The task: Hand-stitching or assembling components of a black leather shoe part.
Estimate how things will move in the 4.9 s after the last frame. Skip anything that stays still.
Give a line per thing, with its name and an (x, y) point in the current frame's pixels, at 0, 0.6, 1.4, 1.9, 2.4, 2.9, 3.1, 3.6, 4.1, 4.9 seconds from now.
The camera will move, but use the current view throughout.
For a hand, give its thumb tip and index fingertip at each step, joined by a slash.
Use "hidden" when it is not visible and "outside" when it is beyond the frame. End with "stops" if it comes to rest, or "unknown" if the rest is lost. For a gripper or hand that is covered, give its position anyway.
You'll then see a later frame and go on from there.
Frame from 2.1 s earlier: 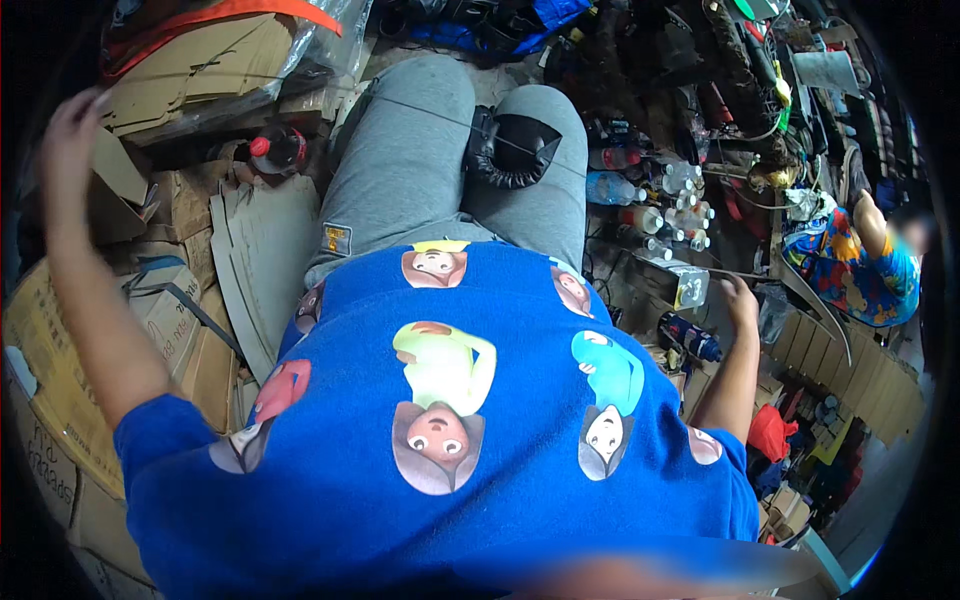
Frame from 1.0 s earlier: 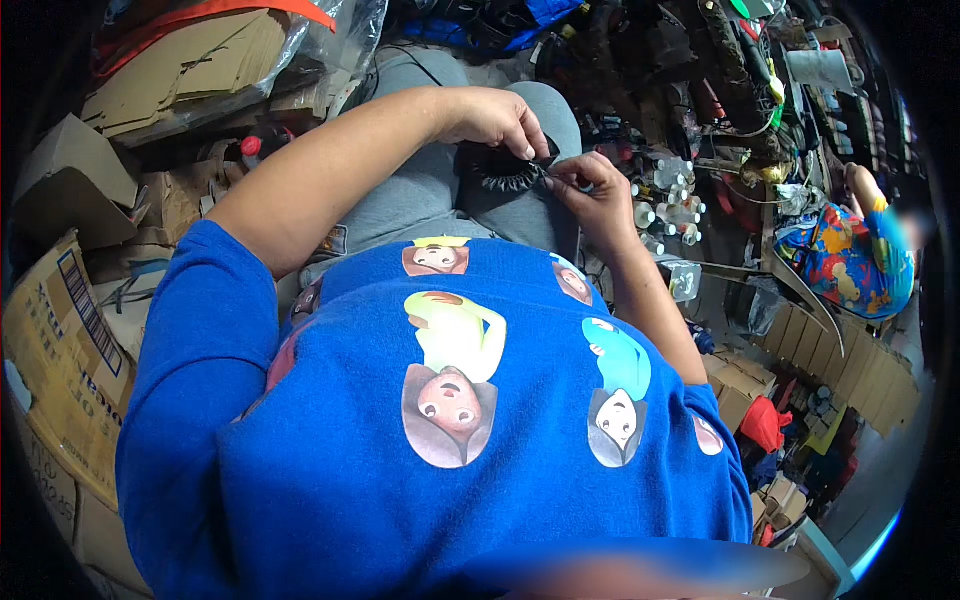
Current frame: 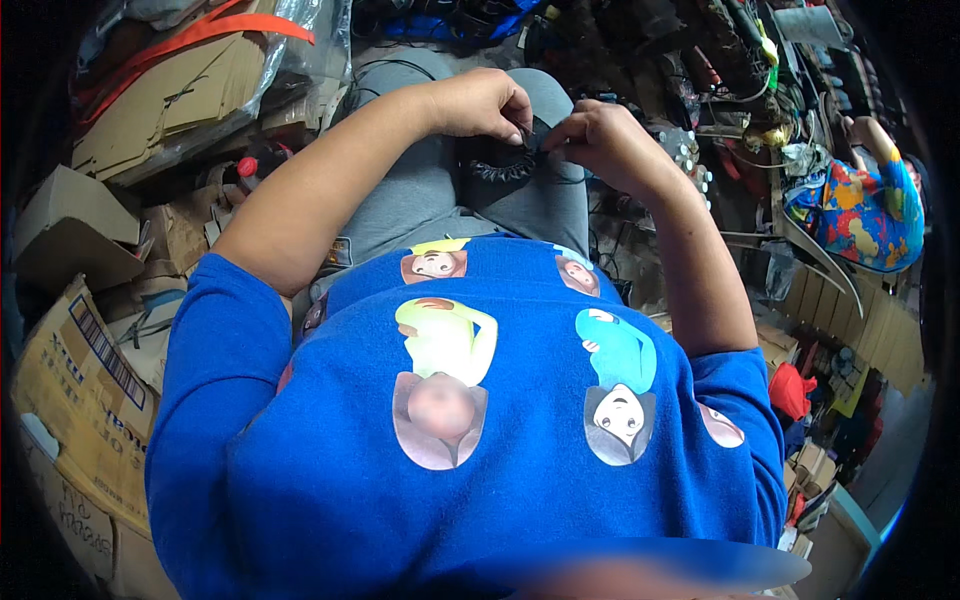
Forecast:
metal stitching needle: hidden (521, 142) hidden hidden (609, 126) (588, 140) (579, 145) (554, 161) (556, 152) (546, 147)
black stitching thread: (398, 63) (367, 89) (380, 78) (378, 81) (563, 138) (463, 116) (424, 111) (390, 90) hidden hidden
left hand: (511, 139)/(525, 132) (509, 145)/(527, 139) (511, 146)/(522, 138) (504, 140)/(517, 123) (480, 39)/(498, 61) (391, 44)/(400, 47) (342, 35)/(355, 18) (550, 145)/(540, 131) (533, 134)/(542, 132) (532, 136)/(543, 136)
right hand: (563, 157)/(547, 142) (571, 161)/(561, 149) (560, 157)/(553, 152) (553, 150)/(547, 149) (634, 108)/(607, 109) (633, 157)/(618, 173) (639, 190)/(638, 176) (563, 173)/(584, 183) (580, 172)/(567, 155) (569, 159)/(557, 144)

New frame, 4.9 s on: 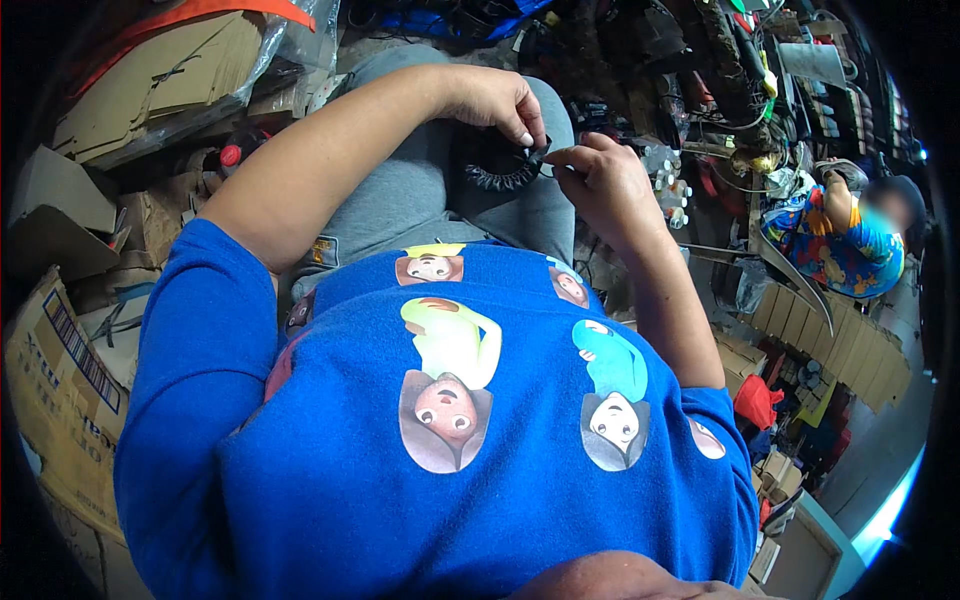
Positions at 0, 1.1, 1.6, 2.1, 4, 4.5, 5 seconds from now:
metal stitching needle: hidden hidden (492, 151) (514, 158) (520, 161) (510, 156) (554, 165)
black stitching thread: hidden (388, 84) (368, 95) (370, 116) (409, 93) (412, 81) (560, 179)
left hand: (526, 146)/(536, 147) (515, 156)/(532, 152) (464, 154)/(481, 147) (481, 150)/(499, 151) (512, 162)/(510, 150) (493, 156)/(492, 149) (503, 154)/(508, 150)
right hand: (562, 173)/(552, 157) (546, 173)/(538, 161) (554, 193)/(539, 169) (569, 180)/(540, 162) (546, 168)/(539, 155) (547, 165)/(553, 164) (591, 202)/(594, 198)

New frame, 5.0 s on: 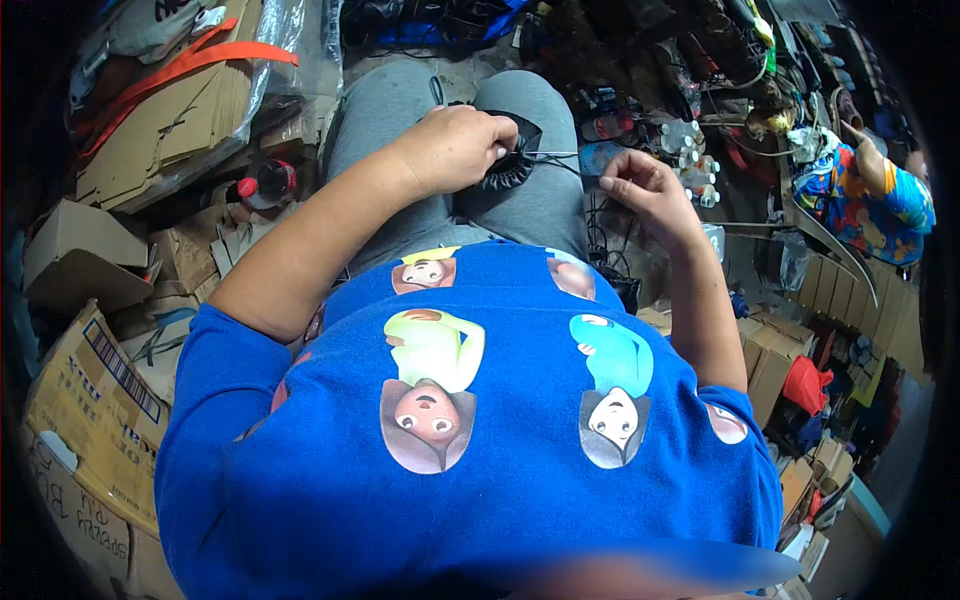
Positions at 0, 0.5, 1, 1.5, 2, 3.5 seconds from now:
black leather shoe part: (513, 154) (518, 156) (505, 153) (494, 147) (494, 147) (495, 161)
metal stitching needle: (552, 154) (564, 156) (589, 133) (615, 110) (619, 159) (531, 159)
black stitching thread: (561, 168) (562, 140) (444, 90) (435, 132) (423, 138) (346, 110)
left hand: (499, 151)/(504, 146) (505, 155)/(509, 150) (488, 158)/(500, 150) (363, 136)/(360, 134) (304, 161)/(301, 150) (508, 154)/(525, 148)
right hand: (597, 187)/(601, 183) (594, 127)/(603, 121) (551, 161)/(548, 153) (629, 117)/(622, 120) (623, 174)/(622, 160) (546, 177)/(540, 162)

